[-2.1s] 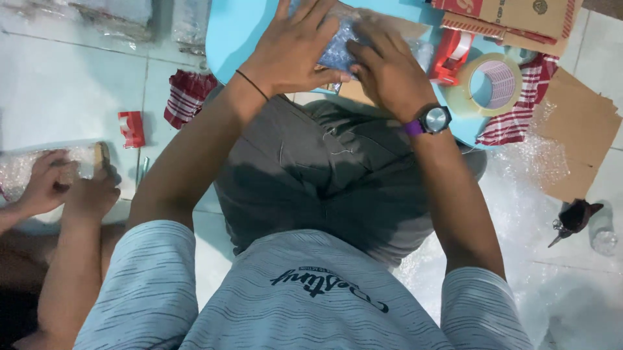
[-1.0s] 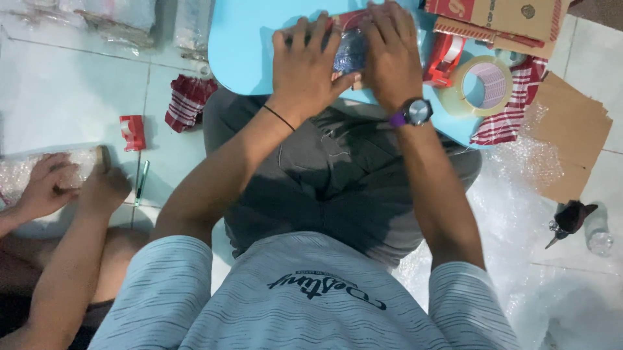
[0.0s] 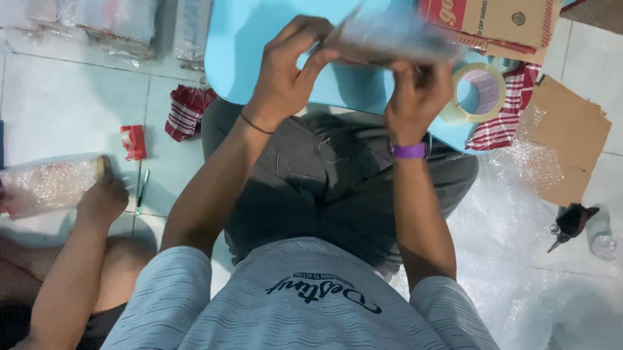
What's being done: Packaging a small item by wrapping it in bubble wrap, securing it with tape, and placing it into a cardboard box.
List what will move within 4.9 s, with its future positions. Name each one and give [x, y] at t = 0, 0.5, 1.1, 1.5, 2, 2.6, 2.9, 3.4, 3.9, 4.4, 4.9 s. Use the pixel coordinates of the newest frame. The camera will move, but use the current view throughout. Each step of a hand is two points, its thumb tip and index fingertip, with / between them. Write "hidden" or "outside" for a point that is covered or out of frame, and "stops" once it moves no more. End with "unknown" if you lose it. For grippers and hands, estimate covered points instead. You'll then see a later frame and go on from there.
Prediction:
blue bubble-wrapped item with cardboard backing: [389, 37] [345, 59] [342, 61] [331, 56] [345, 49] [335, 53] [337, 57] [335, 68] [346, 69] [334, 45] [322, 57]
large roll of clear packing tape: [474, 93] [474, 93] [474, 93] [474, 93] [474, 93] [474, 93] [474, 93] [474, 93] [477, 93] [495, 89] [499, 83]
left hand: [328, 59]/[337, 34] [318, 22]/[313, 44] [310, 36]/[297, 61] [296, 39]/[303, 57] [303, 41]/[318, 14] [300, 70]/[315, 61] [297, 85]/[318, 66] [337, 90]/[339, 56] [355, 84]/[358, 34] [348, 57]/[332, 7] [351, 84]/[306, 30]
right hand: [401, 65]/[410, 61] [398, 4]/[396, 41] [378, 9]/[372, 43] [372, 20]/[354, 33] [380, 17]/[375, 21] [363, 88]/[350, 78] [377, 87]/[355, 79] [372, 82]/[363, 67] [465, 105]/[478, 87] [492, 120]/[492, 93] [437, 87]/[443, 76]

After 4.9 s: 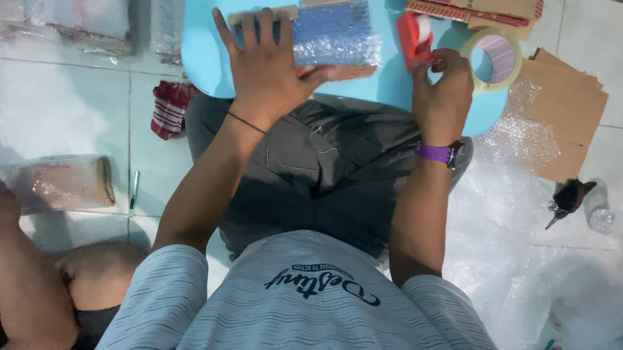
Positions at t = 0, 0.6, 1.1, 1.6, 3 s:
blue bubble-wrapped item with cardboard backing: [304, 41] [298, 53] stops
small red tape dispenser: [417, 41] [409, 58] [414, 60] [422, 62] [408, 54]
left hand: [335, 69]/[284, 13] [389, 111]/[415, 34] [397, 83]/[426, 26] [404, 80]/[431, 19] [420, 106]/[416, 84]
right hand: [426, 67]/[431, 55] [428, 61]/[429, 70] [421, 54]/[430, 84] [434, 73]/[449, 101] [421, 111]/[420, 124]

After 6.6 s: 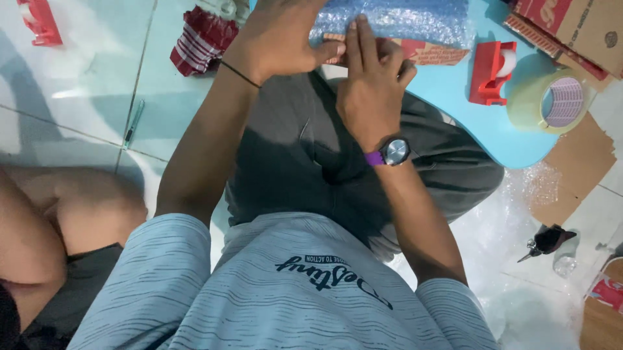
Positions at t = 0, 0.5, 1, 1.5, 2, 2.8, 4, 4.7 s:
blue bubble-wrapped item with cardboard backing: [385, 21] [379, 19] [399, 22] [395, 34] stops
small red tape dispenser: [492, 73] [492, 73] [492, 73] [502, 73] [496, 80] [495, 83] [499, 82] [515, 69]
right hand: [350, 69]/[354, 25] [355, 97]/[356, 50] [476, 132]/[489, 106] [514, 92]/[496, 109] [507, 113]/[496, 132] [494, 116]/[485, 128] [493, 131]/[477, 138] [450, 124]/[477, 112]

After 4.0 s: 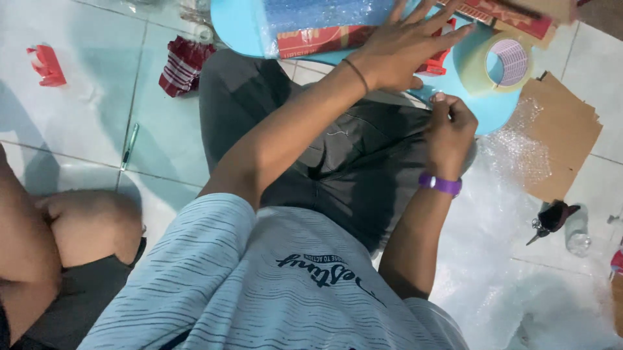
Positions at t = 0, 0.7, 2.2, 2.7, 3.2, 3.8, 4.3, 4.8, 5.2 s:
small red tape dispenser: [437, 49] [430, 27] stops
left hand: [413, 67]/[470, 27] [392, 84]/[395, 87] unknown
right hand: [441, 93]/[430, 104] [394, 88]/[417, 74] [412, 29]/[417, 29] [385, 13]/[388, 5] [374, 14]/[381, 7] [389, 0]/outside [372, 19]/[372, 6] [375, 15]/outside [375, 6]/[378, 12]

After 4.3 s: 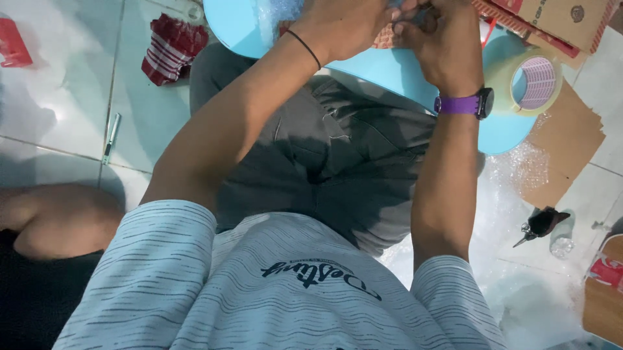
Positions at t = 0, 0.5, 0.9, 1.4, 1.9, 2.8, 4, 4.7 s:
blue bubble-wrapped item with cardboard backing: [349, 14] [348, 13] [347, 13] [350, 13] [358, 34] [354, 46] outside [372, 14]
left hand: [392, 11]/[379, 13] [387, 7]/[381, 12] [382, 6]/[376, 16] [388, 14]/[391, 1] [382, 3]/outside [311, 33]/outside [330, 48]/outside [356, 54]/outside
right hand: [400, 26]/[403, 14] [404, 21]/outside [406, 13]/[408, 20] [385, 78]/[394, 29] [404, 88]/[399, 17] [339, 91]/[387, 36] [327, 71]/[325, 33] [442, 103]/[445, 90]

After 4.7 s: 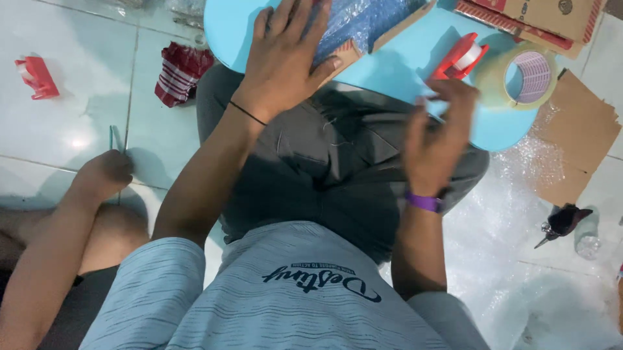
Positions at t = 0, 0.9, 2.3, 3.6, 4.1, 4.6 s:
blue bubble-wrapped item with cardboard backing: [349, 21] [337, 37] stops
small red tape dispenser: [458, 60] [458, 52] [457, 74] [451, 72] stops
left hand: [344, 60]/[332, 2] [424, 104]/[442, 39] [444, 102]/[476, 50] [414, 135]/[416, 131] [375, 113]/[385, 101] [366, 119]/[375, 96]
right hand: [424, 99]/[426, 86] [463, 70]/[454, 80] [450, 106]/[448, 127] [415, 133]/[406, 146] [374, 124]/[406, 89] [371, 110]/[378, 115]

